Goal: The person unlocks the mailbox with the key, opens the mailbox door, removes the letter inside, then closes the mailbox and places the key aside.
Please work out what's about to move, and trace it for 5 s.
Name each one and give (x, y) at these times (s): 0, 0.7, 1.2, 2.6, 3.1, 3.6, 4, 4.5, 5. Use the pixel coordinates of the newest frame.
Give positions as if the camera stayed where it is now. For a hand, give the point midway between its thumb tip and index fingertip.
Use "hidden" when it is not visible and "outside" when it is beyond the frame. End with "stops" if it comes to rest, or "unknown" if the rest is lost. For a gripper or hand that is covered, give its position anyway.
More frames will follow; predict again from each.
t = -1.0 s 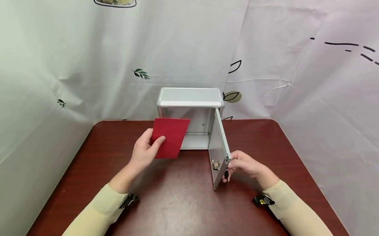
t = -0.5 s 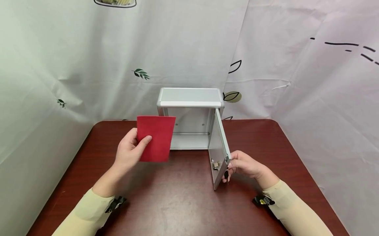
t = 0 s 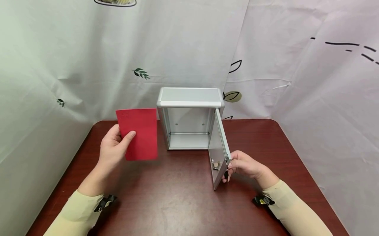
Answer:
red envelope: (139, 134) (131, 134) (130, 140) (125, 150) (127, 151) stops
left hand: (128, 131) (121, 128) (121, 135) (115, 143) (113, 145) (113, 147) (113, 148) (113, 144) (121, 130)

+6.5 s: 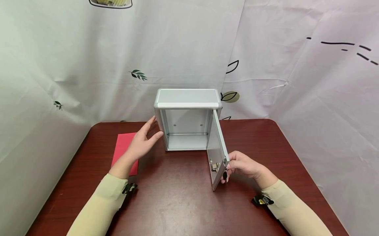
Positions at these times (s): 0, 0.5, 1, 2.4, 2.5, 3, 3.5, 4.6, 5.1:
silver mailbox door with red characters: (216, 149) (216, 149) (213, 149) (199, 144) (198, 143) (194, 139) (192, 136) (191, 131) (191, 129)
bunch of black-headed keys: (225, 174) (224, 174) (220, 175) (195, 168) (193, 167) (184, 160) (179, 155) (175, 146) (175, 144)
right hand: (222, 173) (222, 173) (217, 175) (190, 166) (188, 164) (179, 158) (174, 151) (169, 141) (169, 140)

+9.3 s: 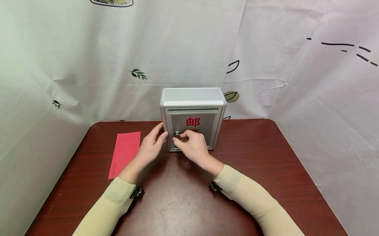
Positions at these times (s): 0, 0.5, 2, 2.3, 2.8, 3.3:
bunch of black-headed keys: (177, 139) (178, 139) (185, 159) (186, 161) (191, 163) (188, 168)
right hand: (173, 140) (173, 142) (177, 158) (180, 159) (187, 162) (191, 162)

